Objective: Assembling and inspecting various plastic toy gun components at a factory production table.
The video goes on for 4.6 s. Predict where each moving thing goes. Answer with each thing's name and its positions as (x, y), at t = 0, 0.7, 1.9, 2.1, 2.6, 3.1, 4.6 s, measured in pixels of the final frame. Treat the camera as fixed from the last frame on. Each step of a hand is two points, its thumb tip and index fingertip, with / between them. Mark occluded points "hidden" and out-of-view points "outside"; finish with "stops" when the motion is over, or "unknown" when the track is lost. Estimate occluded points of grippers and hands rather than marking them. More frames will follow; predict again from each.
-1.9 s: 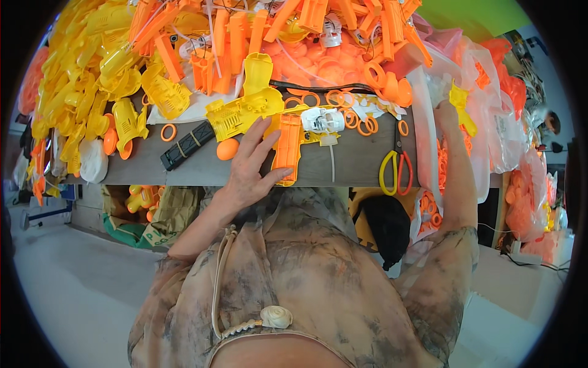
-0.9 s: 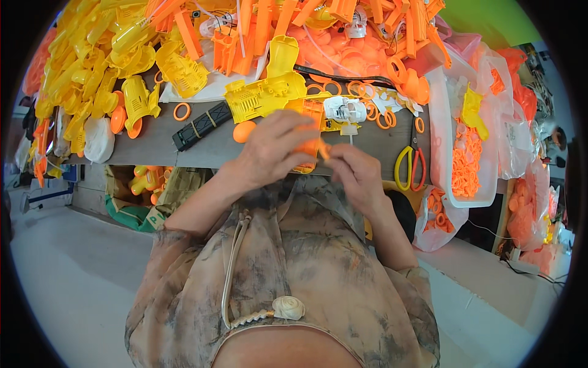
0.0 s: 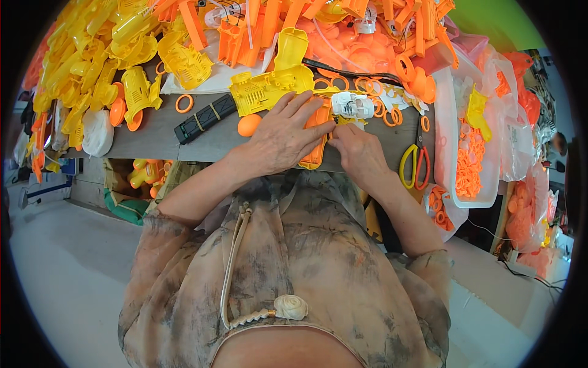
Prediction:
black battery pack with rubber bands: (206, 118) (206, 118) (301, 59) (309, 56) (317, 63) (319, 67) (182, 128)
left hand: (318, 142)/(331, 123) (292, 137)/(296, 111) (310, 77)/(306, 52) (321, 74)/(314, 49) (328, 85)/(322, 57) (323, 92)/(317, 65) (181, 130)/(178, 113)
right hand: (333, 143)/(339, 138) (341, 145)/(344, 136) (308, 172)/(311, 144) (308, 172)/(311, 144) (308, 173)/(311, 144) (307, 173)/(310, 144) (300, 173)/(310, 141)

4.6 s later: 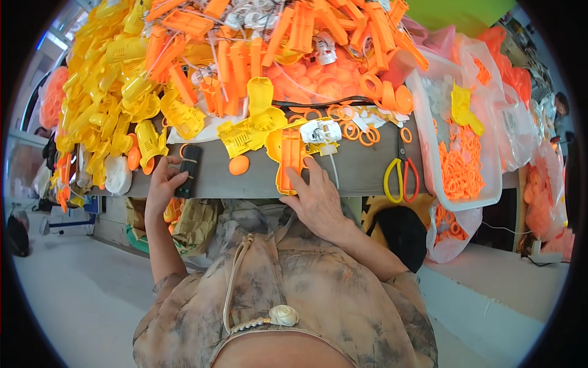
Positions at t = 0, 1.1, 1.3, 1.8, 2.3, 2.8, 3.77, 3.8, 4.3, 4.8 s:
yellow gun shell half with solid handle: (276, 144) (276, 144) (276, 144) (276, 144) (276, 144) hidden hidden hidden hidden (309, 136)
yellow gun shell half with open handle frame: (182, 115) (182, 115) (182, 115) (174, 115) (191, 173) (298, 165) (308, 142) (308, 142) (309, 144) (308, 165)
orange battery compartment: (291, 159) (291, 159) (291, 159) (291, 159) (291, 159) (291, 159) (291, 159) (291, 159) (285, 177) (277, 199)
white motor mechanism with clear tube: (321, 132) (321, 132) (321, 132) (321, 132) (321, 132) (321, 132) hidden hidden hidden (349, 150)
left hand: (186, 173)/(183, 159) (303, 199)/(302, 160) (222, 146)/(205, 123) (154, 111)/(154, 103) (154, 158)/(155, 151) (284, 185)/(275, 143) (297, 159)/(292, 125) (297, 159)/(293, 125) (297, 162)/(296, 129) (290, 194)/(297, 133)
right hand: (288, 201)/(290, 172) (276, 95)/(285, 71) (286, 107)/(287, 83) (274, 168)/(270, 150) (228, 194)/(206, 182) (336, 175)/(326, 160) (348, 156)/(352, 145) (347, 155)/(351, 144) (328, 157)/(340, 139) (330, 182)/(357, 131)

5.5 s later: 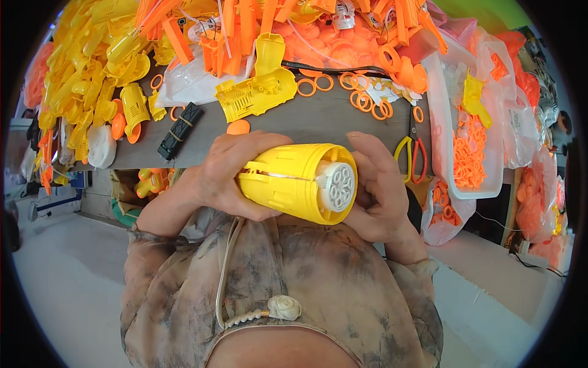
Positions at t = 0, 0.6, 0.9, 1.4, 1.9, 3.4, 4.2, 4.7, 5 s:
orange ring trigger: hidden hidden hidden hidden hidden hidden (278, 143) (273, 140) (260, 127)
yellow gun shell half with solid handle: (289, 158) (279, 168) (285, 184) (291, 176) (289, 166) (296, 112) (270, 94) (262, 94) (243, 92)
yellow gun shell half with open handle frame: (285, 193) (274, 204) (277, 216) (286, 206) (285, 196) (290, 149) (239, 133) (231, 133) (221, 127)
orange battery compartment: hidden hidden hidden hidden hidden hidden (265, 174) (269, 171) (262, 154)
white motor mechanism with clear tube: (336, 186) (322, 197) (327, 213) (333, 196) (333, 188) (332, 138) (230, 83) (214, 87) (191, 83)
left hand: (281, 202)/(289, 144) (274, 207)/(279, 151) (277, 224)/(289, 169) (278, 224)/(294, 169) (276, 216)/(288, 163) (297, 177)/(319, 98) (240, 146)/(258, 91) (236, 151)/(248, 93) (210, 142)/(229, 88)
right hand: (329, 202)/(352, 131) (327, 259)/(319, 145) (322, 246)/(313, 167) (331, 230)/(318, 158) (320, 243)/(319, 145) (306, 177)/(338, 86) (290, 139)/(282, 125) (313, 140)/(298, 126) (309, 168)/(302, 134)

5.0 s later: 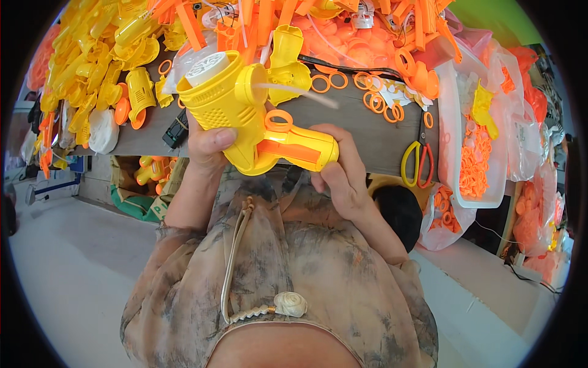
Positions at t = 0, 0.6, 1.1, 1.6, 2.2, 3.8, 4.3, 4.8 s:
orange ring trigger: (278, 121) (272, 141) (267, 151) (281, 157) (290, 166) (285, 177) (319, 194) (325, 195)
yellow gun shell half with solid handle: (260, 83) (253, 112) (243, 131) (254, 121) (258, 126) (287, 117) (331, 137) (327, 207)
yellow gun shell half with open handle frame: (234, 118) (222, 134) (215, 147) (228, 150) (249, 171) (258, 159) (303, 172) (315, 170)
orange battery compartment: (288, 151) (283, 173) (277, 175) (289, 184) (293, 185) (273, 202) (301, 209) (310, 206)
white motor mechanism with clear tube: (207, 69) (196, 80) (189, 105) (208, 107) (233, 128) (275, 105) (347, 144) (354, 149)
left hand: (223, 132)/(244, 77) (207, 150)/(249, 87) (197, 171)/(225, 82) (214, 162)/(239, 86) (245, 179)/(257, 103) (250, 145)/(290, 89) (333, 162)/(341, 119) (328, 168)/(349, 140)
right hand: (323, 166)/(316, 131) (307, 208)/(318, 148) (303, 223)/(321, 152) (320, 205)/(326, 155) (302, 169)/(298, 154) (354, 155)/(347, 106) (334, 183)/(337, 128) (341, 183)/(342, 135)

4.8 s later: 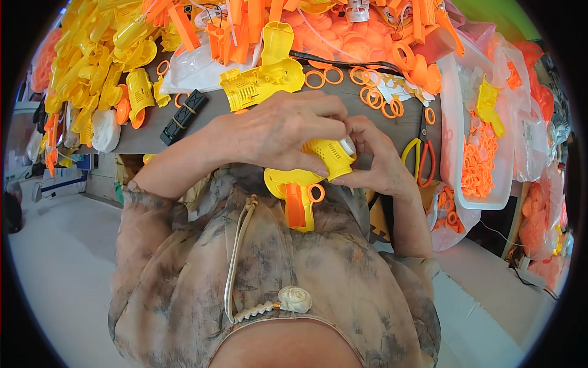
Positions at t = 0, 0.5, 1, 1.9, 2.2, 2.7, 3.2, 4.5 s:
orange ring trigger: (315, 193) (320, 192) (321, 199) (341, 125) (336, 128) (336, 128) (340, 118) (345, 116)
yellow gun shell half with solid handle: (308, 207) (318, 207) (315, 200) (310, 96) (308, 96) (308, 96) (313, 83) (337, 100)
yellow gun shell half with open handle frame: (303, 167) (319, 175) (313, 171) (204, 89) (213, 96) (210, 126) stops
orange battery compartment: (295, 205) (301, 203) (303, 210) (321, 119) (319, 120) (319, 120) (325, 104) (321, 75)
white motor mechanism with clear tube: (347, 145) (357, 150) (346, 156) (365, 100) (360, 106) (357, 104) (374, 92) (367, 85)
left hand: (320, 166)/(340, 136) (323, 166)/(342, 150) (305, 171)/(323, 151) (206, 133)/(195, 129) (213, 144)/(209, 131) (324, 141)/(324, 104) (330, 135)/(327, 96) (340, 116)/(341, 93)
right hand: (336, 180)/(336, 131) (337, 179)/(341, 131) (342, 186)/(340, 141) (363, 126)/(383, 95) (362, 130)/(376, 96) (360, 127)/(373, 101) (374, 114)/(392, 94) (365, 110)/(359, 90)

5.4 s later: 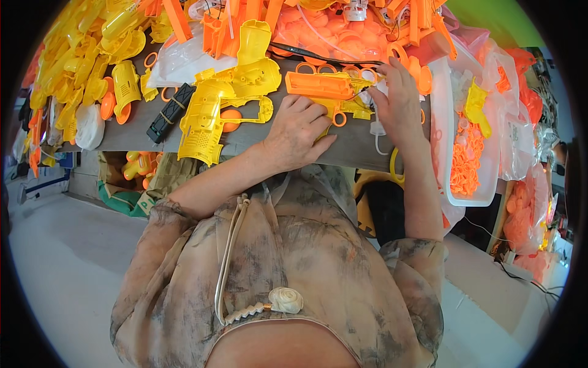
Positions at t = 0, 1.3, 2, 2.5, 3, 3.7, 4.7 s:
yellow gun shell half with solid handle: (334, 106) (318, 110) (330, 117) (355, 105) (315, 106) outside hidden
yellow gun shell half with open handle frame: (205, 120) (205, 120) (205, 120) (205, 120) (205, 120) (216, 161) (249, 143)
orange battery compartment: (318, 86) (318, 86) (323, 90) hidden hidden (303, 105) (303, 105)
white motor mechanism with clear tube: (375, 95) (384, 91) (367, 94) (371, 98) (374, 102) (366, 113) (366, 113)
left hand: (329, 141)/(326, 126) (325, 151)/(328, 129) (321, 162)/(332, 125) (344, 130)/(332, 108) (374, 50)/(341, 58) outside (23, 145)/(20, 148)
right hand: (371, 89)/(376, 79) (341, 130)/(337, 120) (358, 115)/(360, 102) (367, 110)/(371, 90) (378, 102)/(379, 81) (267, 149)/(266, 132) (313, 132)/(311, 129)

